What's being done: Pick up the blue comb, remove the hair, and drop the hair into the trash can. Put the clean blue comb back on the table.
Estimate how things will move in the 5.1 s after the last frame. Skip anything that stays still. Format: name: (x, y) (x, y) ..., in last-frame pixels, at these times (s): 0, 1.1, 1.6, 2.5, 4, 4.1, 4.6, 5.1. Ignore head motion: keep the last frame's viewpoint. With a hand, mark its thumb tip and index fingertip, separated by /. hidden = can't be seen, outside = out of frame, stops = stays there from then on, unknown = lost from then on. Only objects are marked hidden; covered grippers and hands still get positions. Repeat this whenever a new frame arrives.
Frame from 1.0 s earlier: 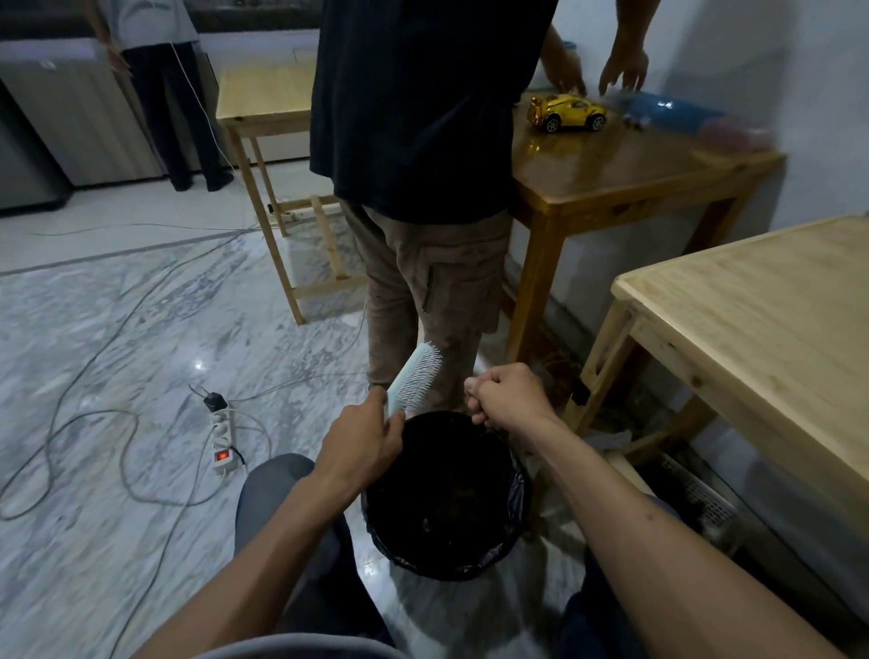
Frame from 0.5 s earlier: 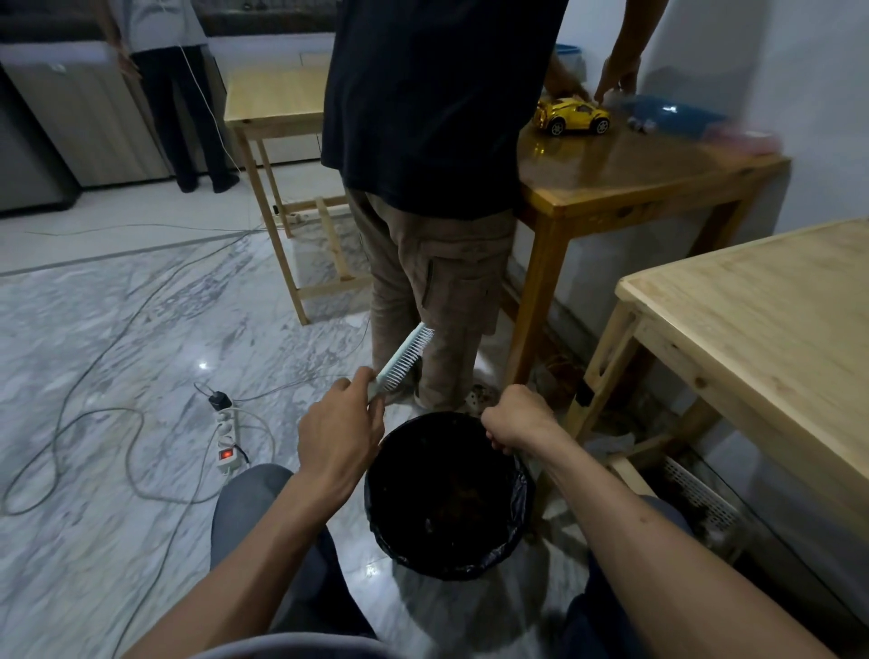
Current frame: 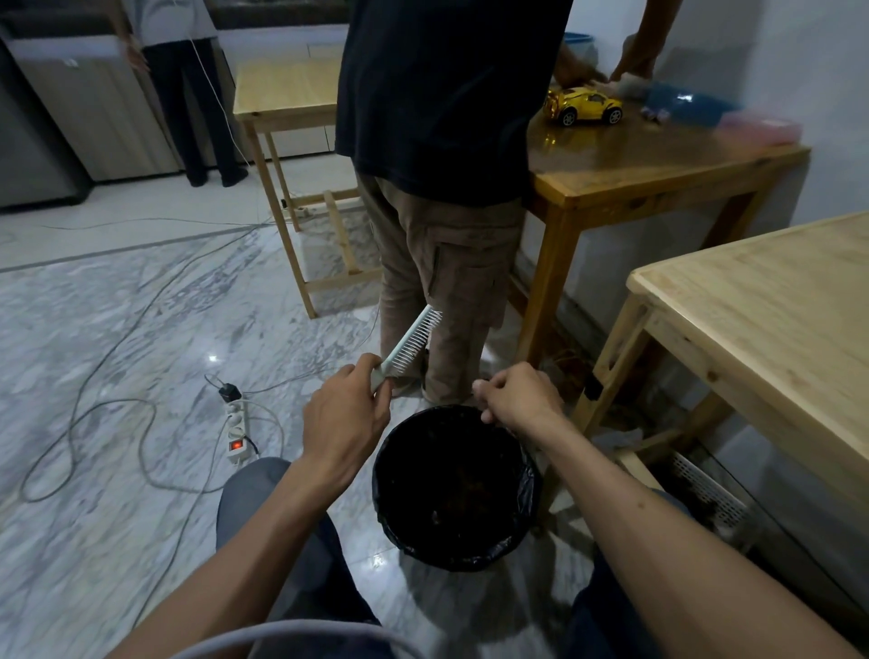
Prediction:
light blue comb: (409, 344) (577, 286) outside outside outside outside outside outside
left hand: (390, 376)/(380, 364) (556, 341)/(551, 323) outside outside outside outside outside outside
right hand: (476, 383)/(477, 398) (594, 266)/(591, 275) outside outside outside outside outside outside

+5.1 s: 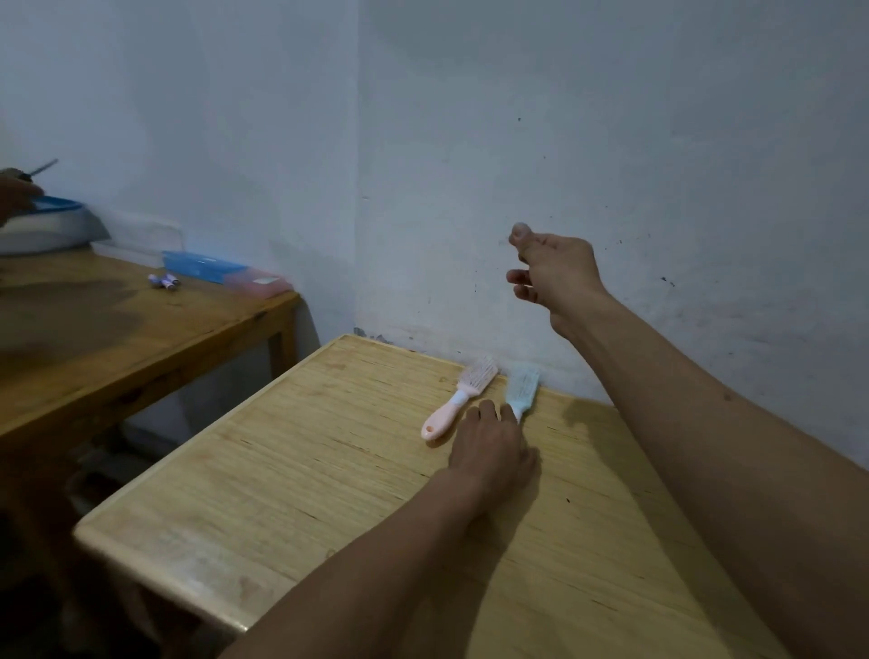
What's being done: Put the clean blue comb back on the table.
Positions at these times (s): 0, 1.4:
left hand: (532, 440)/(511, 409) (236, 497)/(233, 444)
right hand: (515, 226)/(513, 244) outside

